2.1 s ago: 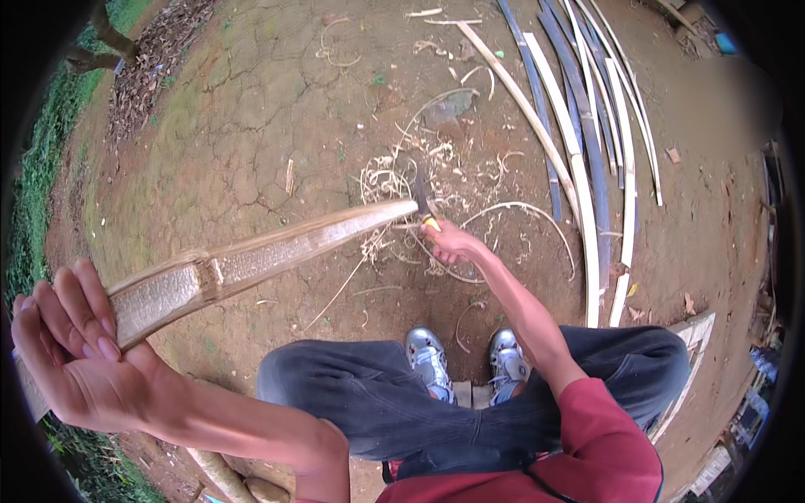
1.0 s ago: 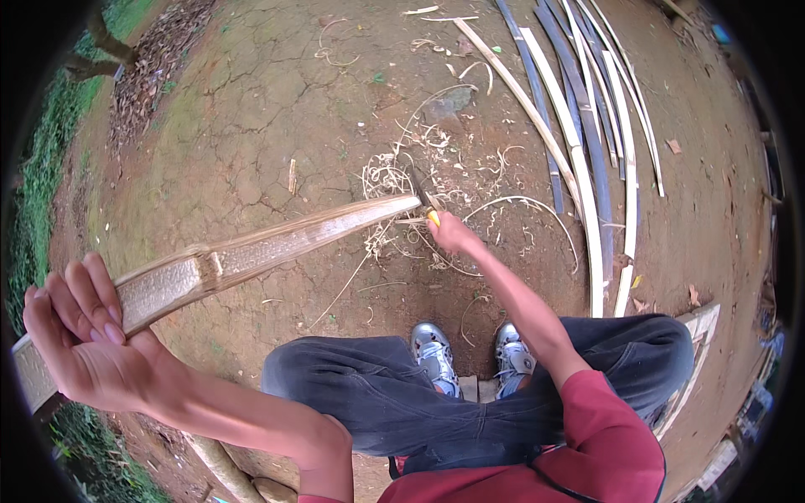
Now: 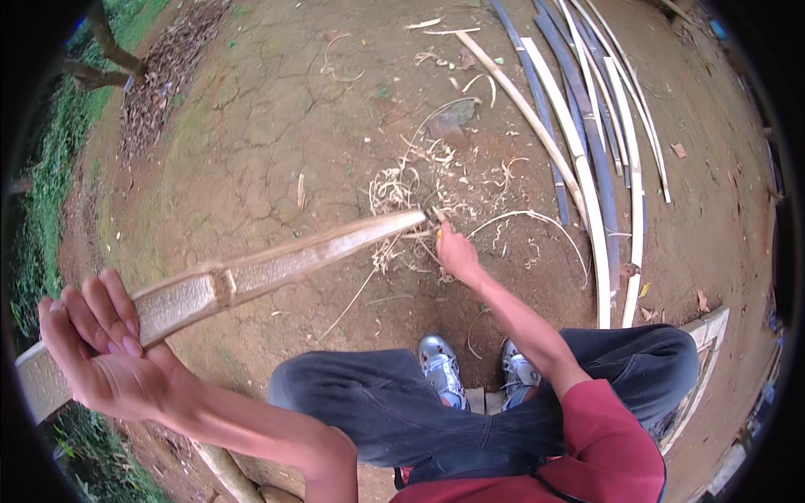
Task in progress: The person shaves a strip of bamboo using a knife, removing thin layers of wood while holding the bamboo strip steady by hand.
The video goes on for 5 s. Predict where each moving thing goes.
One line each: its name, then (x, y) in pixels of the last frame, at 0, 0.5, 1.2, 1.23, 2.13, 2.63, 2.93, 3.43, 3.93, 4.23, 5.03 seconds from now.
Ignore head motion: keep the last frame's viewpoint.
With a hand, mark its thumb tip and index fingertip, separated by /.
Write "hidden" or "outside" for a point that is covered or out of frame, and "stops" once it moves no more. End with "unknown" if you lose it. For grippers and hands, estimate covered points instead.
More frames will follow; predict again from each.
wide split bamboo strip: (226, 283) (228, 282) (229, 283) (228, 284) (227, 300) (204, 318) (239, 413) (336, 478) (453, 394) (499, 366) (442, 294)
knife with yellow handle: (435, 223) (437, 225) (439, 219) (442, 214) (435, 227) (444, 198) (431, 161) (491, 220) (451, 257) (474, 261) (457, 238)
left hand: (49, 297)/(82, 351) (50, 292)/(82, 351) (52, 287)/(89, 350) (54, 289)/(90, 350) (59, 306)/(95, 363) (67, 310)/(93, 344) unknown
right hand: (442, 237)/(445, 234) (445, 237)/(451, 230) (439, 233)/(439, 233) (440, 230)/(441, 230) (440, 232)/(443, 228) (438, 210)/(435, 212) (438, 195)/(442, 180) (493, 257)/(499, 248) (461, 304)/(470, 288) (482, 279)/(490, 273) (461, 264)/(468, 250)

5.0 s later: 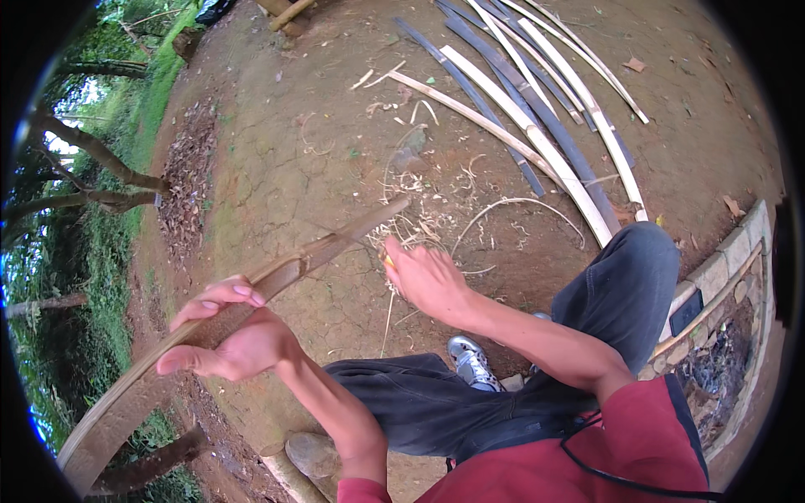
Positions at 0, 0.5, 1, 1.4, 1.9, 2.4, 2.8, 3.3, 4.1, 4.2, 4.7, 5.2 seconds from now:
wide split bamboo strip: (279, 277) (275, 290) (272, 306) (251, 308) (228, 329) (251, 326) (263, 319) (275, 325) (255, 312) (256, 317) (251, 316) (255, 328)
knife with yellow handle: (377, 253) (331, 276) (334, 287) (351, 283) (351, 280) (316, 295) (342, 266) (387, 260) (376, 244) (373, 249) (361, 255) (382, 250)
left hand: (166, 381)/(206, 306) (175, 392)/(210, 325) (177, 401)/(208, 331) (159, 381)/(181, 311) (121, 407)/(145, 342) (130, 443)/(168, 366) (142, 455)/(177, 374) (152, 470)/(185, 393) (128, 447)/(159, 380) (127, 439)/(157, 377) (134, 441)/(161, 381) (154, 454)/(185, 413)
right hand: (384, 269)/(393, 258) (349, 294)/(360, 281) (358, 298)/(365, 288) (369, 299)/(377, 285) (362, 302)/(375, 300) (342, 313)/(359, 297) (364, 281)/(382, 275) (395, 266)/(408, 262) (384, 248)/(393, 240) (379, 254)/(388, 246) (368, 266)/(378, 259) (391, 260)/(399, 251)

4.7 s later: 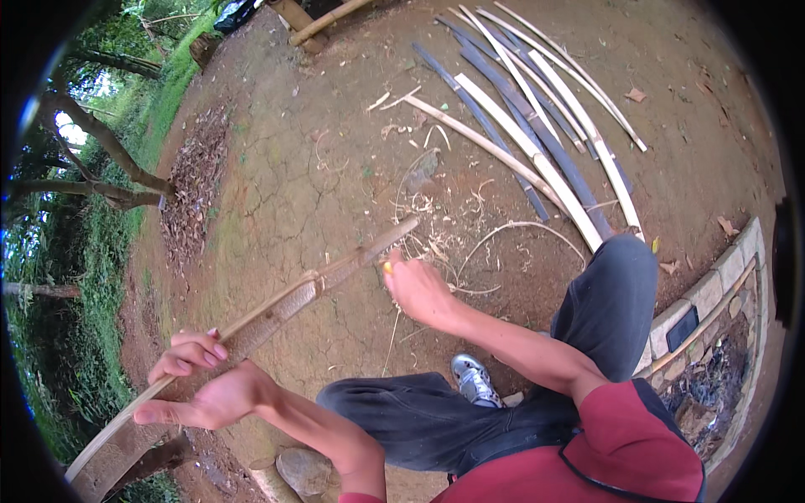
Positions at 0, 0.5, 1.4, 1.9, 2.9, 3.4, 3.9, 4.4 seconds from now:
wide split bamboo strip: (287, 302) (284, 317) (324, 322) (311, 300) (274, 310) (272, 305) (276, 309) (290, 301)
knife with yellow handle: (380, 262) (398, 259) (415, 280) (415, 253) (364, 274) (380, 259) (415, 245) (443, 244)
left hand: (139, 426)/(178, 364) (158, 444)/(199, 402) (202, 484)/(245, 458) (154, 458)/(202, 408) (139, 420)/(180, 383) (137, 415)/(177, 376) (135, 423)/(179, 376) (140, 437)/(187, 388)
right hand: (387, 273)/(396, 267) (407, 269)/(415, 260) (417, 294)/(422, 282) (416, 273)/(427, 268) (375, 290)/(384, 280) (388, 273)/(395, 271) (420, 254)/(425, 253) (448, 246)/(449, 245)

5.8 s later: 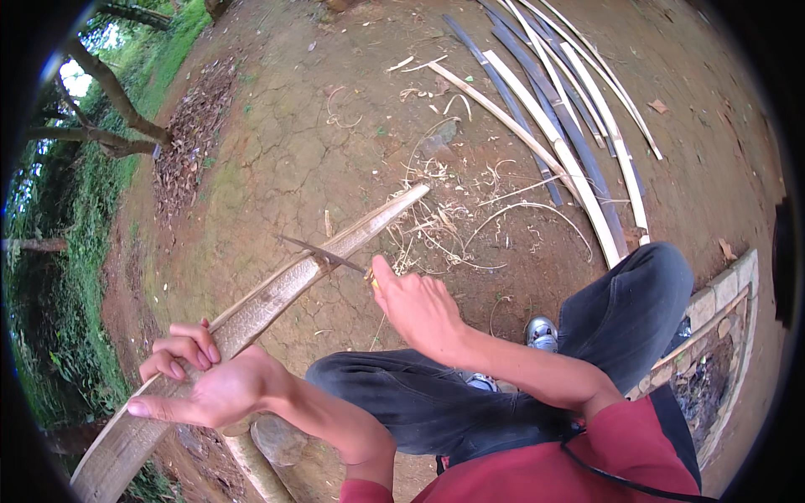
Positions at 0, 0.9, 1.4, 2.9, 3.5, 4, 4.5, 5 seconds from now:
wide split bamboo strip: (283, 289) (295, 281) (297, 290) (289, 278) (285, 282) (277, 280) (286, 272) (290, 268)
knife with yellow handle: (362, 270) (379, 252) (361, 271) (399, 235) (378, 254) (388, 239) (419, 218) (418, 222)
left hand: (128, 408)/(170, 366) (126, 394)/(164, 355) (132, 406)/(172, 366) (121, 382)/(164, 350) (119, 390)/(160, 346) (118, 373)/(155, 336) (117, 384)/(161, 343) (110, 364)/(155, 339)
right hand: (384, 294)/(390, 282) (398, 271)/(402, 261) (387, 290)/(394, 277) (416, 244)/(419, 236) (396, 259)/(401, 256) (394, 257)/(400, 247) (432, 230)/(431, 228) (430, 229)/(429, 223)

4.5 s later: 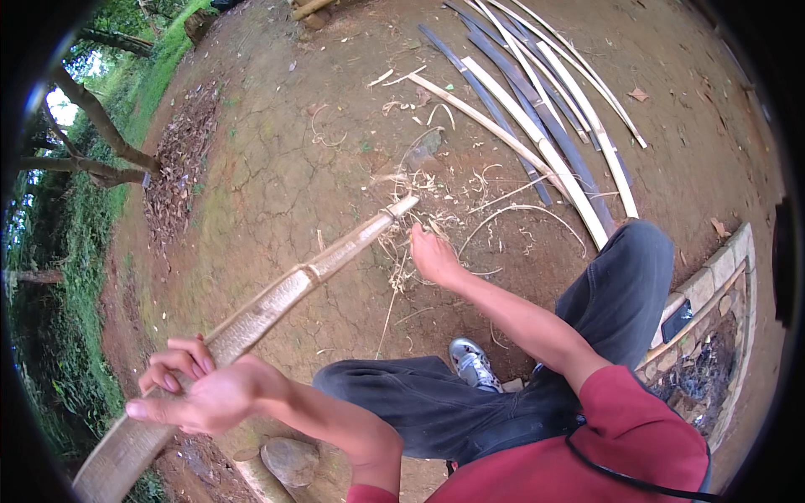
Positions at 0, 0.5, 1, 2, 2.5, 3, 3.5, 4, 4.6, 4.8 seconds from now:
wide split bamboo strip: (279, 298) (283, 293) (289, 291) (272, 281) (269, 283) (274, 271) (271, 281) (269, 286) (260, 311) (261, 288)
knife with yellow handle: (406, 230) (406, 234) (405, 231) (400, 225) (394, 229) (429, 210) (400, 223) (433, 222) (434, 207) (424, 217)
left hand: (127, 418)/(165, 376) (118, 399)/(159, 372) (126, 403)/(159, 375) (112, 384)/(149, 363) (110, 379)/(149, 365) (101, 366)/(138, 350) (114, 387)/(150, 365) (104, 363)/(143, 364) (96, 381)/(122, 386) (84, 346)/(111, 339)
right hand: (420, 241)/(420, 239) (418, 240)/(417, 234) (407, 244)/(412, 242) (407, 235)/(411, 230) (404, 237)/(407, 234) (437, 217)/(439, 214) (406, 232)/(412, 225) (439, 220)/(443, 221) (434, 219)/(436, 224) (427, 230)/(430, 229)

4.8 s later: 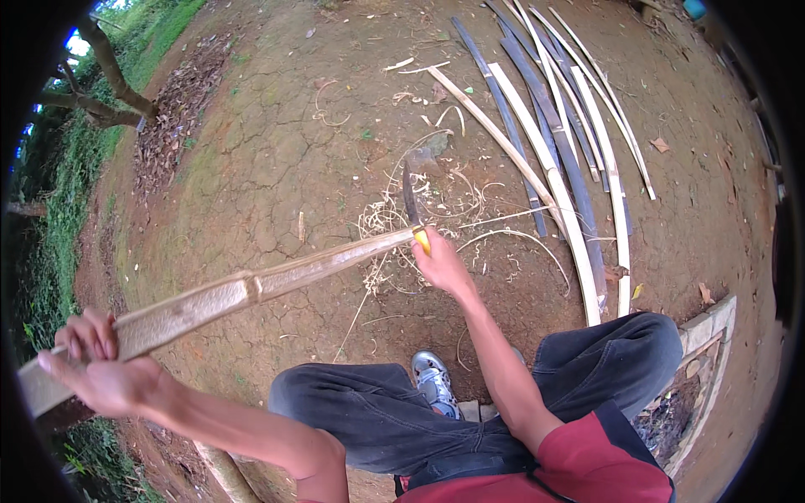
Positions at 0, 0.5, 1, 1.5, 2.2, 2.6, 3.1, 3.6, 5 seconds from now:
wide split bamboo strip: (226, 298) (213, 305) (115, 361) (307, 125) (357, 206) (248, 316) (204, 393) (222, 383) (285, 338)
knife with yellow handle: (416, 226) (388, 251) (367, 148) (362, 144) (425, 204) (374, 265) (424, 344) (403, 317) (363, 319)
left hand: (47, 354)/(71, 348) (47, 347)/(82, 335) unknown
right hand: (417, 241)/(421, 240) (404, 267)/(403, 260) (307, 263)/(326, 214) (296, 198)/(327, 218) (353, 198)/(367, 215) (317, 251)/(331, 261) (420, 359)/(414, 360) (415, 342)/(415, 320) (368, 340)/(382, 330)

